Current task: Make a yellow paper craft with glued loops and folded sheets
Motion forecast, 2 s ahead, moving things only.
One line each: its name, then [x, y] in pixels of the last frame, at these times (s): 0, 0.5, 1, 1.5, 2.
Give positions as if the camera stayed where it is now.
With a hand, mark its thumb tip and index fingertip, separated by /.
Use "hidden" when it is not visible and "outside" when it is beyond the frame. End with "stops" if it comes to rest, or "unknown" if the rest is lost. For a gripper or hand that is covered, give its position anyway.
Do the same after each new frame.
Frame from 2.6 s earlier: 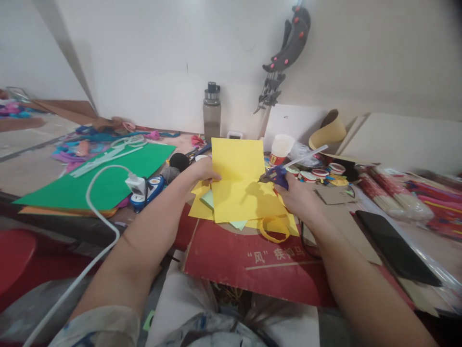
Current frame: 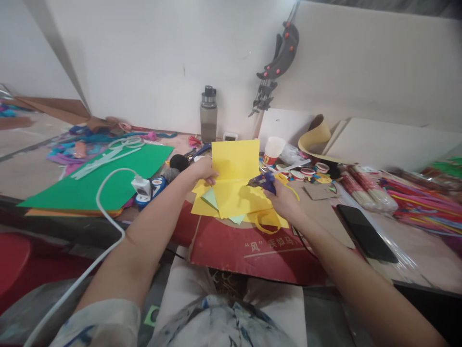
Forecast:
blue hot glue gun: [265, 181] [274, 180] [269, 178] [268, 175] [282, 188]
right hand: [265, 191]/[266, 185] [274, 190]/[276, 188] [271, 188]/[273, 184] [269, 182]/[271, 180] [283, 196]/[284, 194]

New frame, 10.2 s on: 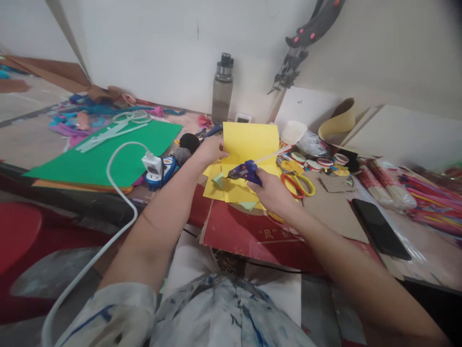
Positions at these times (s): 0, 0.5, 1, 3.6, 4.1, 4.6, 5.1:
blue hot glue gun: [246, 172] [244, 170] [243, 163] [253, 172] [269, 175] [288, 180] [271, 168]
right hand: [249, 181]/[249, 178] [247, 181]/[247, 178] [244, 174]/[245, 171] [258, 185]/[257, 181] [272, 185]/[270, 183] [288, 188]/[287, 185] [274, 180]/[274, 176]

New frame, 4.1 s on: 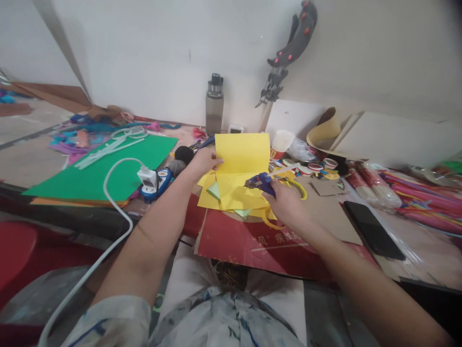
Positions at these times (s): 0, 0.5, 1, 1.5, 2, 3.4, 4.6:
blue hot glue gun: [261, 182] [280, 186] [264, 175] [282, 186] [282, 183] [273, 172] [242, 174]
left hand: [226, 163]/[223, 162] [228, 159]/[227, 157] [222, 157]/[222, 156] [219, 155]/[220, 155] unknown
right hand: [265, 192]/[264, 190] [280, 194]/[280, 192] [267, 187]/[267, 183] [284, 192]/[285, 191] [281, 191]/[282, 189] [273, 181]/[274, 178] [245, 183]/[244, 178]

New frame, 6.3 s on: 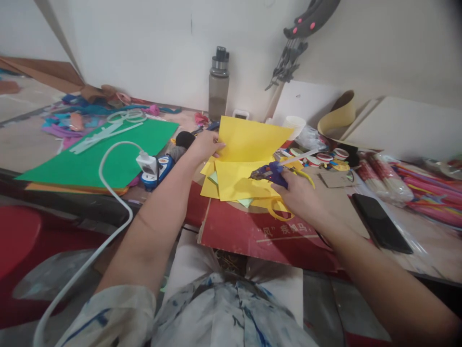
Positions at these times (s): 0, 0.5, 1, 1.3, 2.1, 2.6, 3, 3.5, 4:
blue hot glue gun: [271, 173] [271, 173] [277, 177] [275, 170] [287, 159] [289, 158] [281, 152] [253, 153] [244, 155]
right hand: [272, 185]/[272, 181] [270, 184]/[269, 181] [276, 188]/[274, 183] [275, 182]/[275, 178] [286, 168]/[288, 165] [286, 167]/[288, 165] [281, 161]/[283, 158] [256, 163]/[256, 159] [247, 166]/[246, 163]

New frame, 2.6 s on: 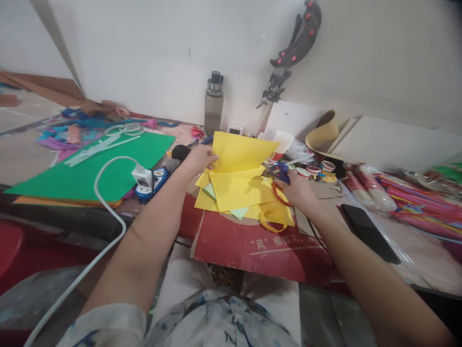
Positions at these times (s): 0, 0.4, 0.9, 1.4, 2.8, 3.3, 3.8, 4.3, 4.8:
folded yellow paper sheet: [238, 171] [237, 170] [232, 171] [235, 177] [242, 180] [240, 189] [233, 191] stops
blue hot glue gun: [279, 171] [271, 165] [246, 166] [236, 168] [325, 200] stops
left hand: [220, 159]/[219, 159] [218, 159]/[218, 160] [220, 159]/[219, 160] [218, 159]/[215, 162] [221, 172]/[224, 169] [209, 177]/[217, 179] [236, 181]/[239, 169] [239, 192]/[238, 173] [237, 197]/[237, 172]
right hand: [276, 179]/[279, 177] [272, 173]/[274, 170] [248, 176]/[249, 172] [239, 179]/[239, 176] [321, 195]/[325, 198] [262, 166]/[255, 167] [243, 187]/[244, 173] stops

